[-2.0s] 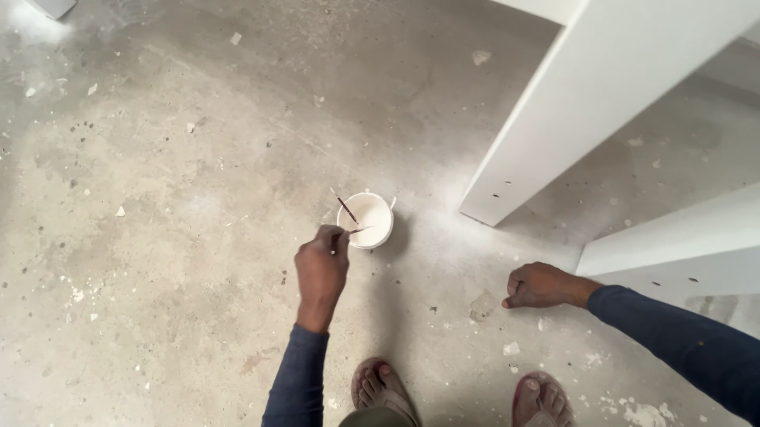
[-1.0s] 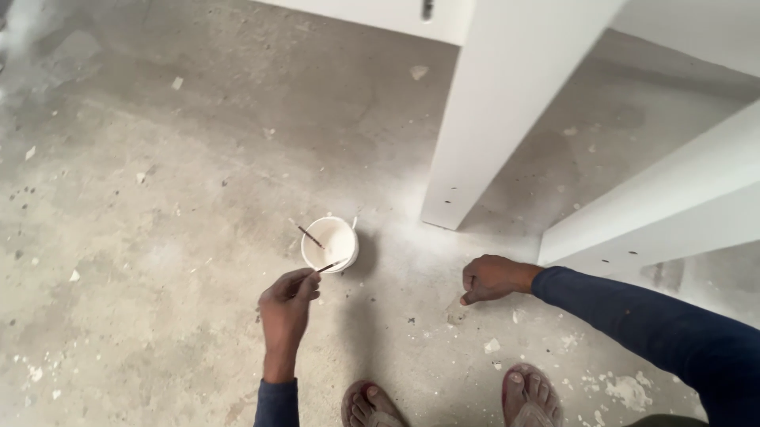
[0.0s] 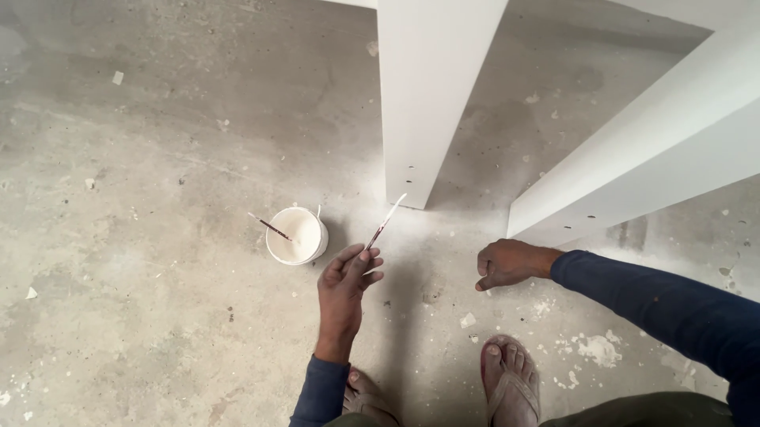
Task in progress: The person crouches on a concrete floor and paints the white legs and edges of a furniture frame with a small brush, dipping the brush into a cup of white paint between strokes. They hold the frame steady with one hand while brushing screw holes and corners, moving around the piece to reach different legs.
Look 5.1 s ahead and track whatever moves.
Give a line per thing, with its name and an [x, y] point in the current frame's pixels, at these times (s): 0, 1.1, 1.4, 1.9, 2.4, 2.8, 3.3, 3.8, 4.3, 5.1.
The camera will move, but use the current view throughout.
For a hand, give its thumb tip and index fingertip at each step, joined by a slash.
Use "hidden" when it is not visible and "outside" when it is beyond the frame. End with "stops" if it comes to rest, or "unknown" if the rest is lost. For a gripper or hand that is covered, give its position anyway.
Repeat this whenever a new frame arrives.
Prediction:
small red-handled paintbrush coated in white paint: [380, 230] [388, 221] [395, 219] [396, 219] [393, 221] [392, 220] [391, 220] [395, 225] [393, 224] [349, 248]
left hand: [360, 256]/[362, 248] [382, 243]/[379, 228] [390, 249]/[388, 229] [389, 243]/[388, 227] [388, 247]/[386, 229] [387, 246]/[386, 229] [382, 246]/[383, 229] [388, 247]/[391, 232] [389, 247]/[387, 231] [334, 279]/[340, 262]
right hand: [480, 291]/[488, 275] [481, 290]/[489, 273] [481, 291]/[489, 273] [482, 290]/[490, 273] [484, 290]/[491, 272] [484, 291]/[491, 272] [484, 291]/[491, 272] [486, 291]/[493, 273] [486, 291]/[493, 273] [414, 230]/[441, 197]

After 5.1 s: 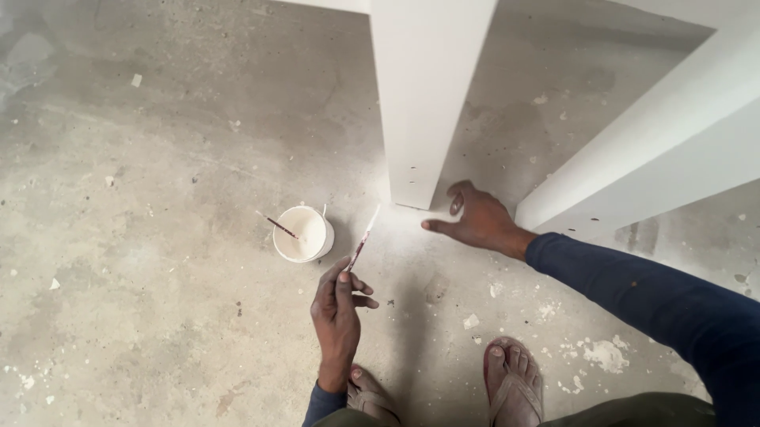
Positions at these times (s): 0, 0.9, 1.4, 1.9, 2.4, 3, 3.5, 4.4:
small red-handled paintbrush coated in white paint: [360, 246] [326, 247] [321, 246] [325, 247] [327, 247] [306, 247] [259, 241] [273, 315]
left hand: [344, 276]/[350, 259] [308, 279]/[318, 265] [305, 278]/[314, 265] [308, 278]/[317, 265] [310, 279]/[319, 266] [292, 280]/[298, 266] [244, 262]/[240, 257] [228, 349]/[233, 347]
right hand: [426, 228]/[453, 196] [397, 178]/[423, 148] [392, 160]/[424, 148] [390, 170]/[421, 150] [389, 157]/[426, 145] [416, 219]/[431, 190] [524, 349]/[531, 328] [581, 402]/[569, 371]

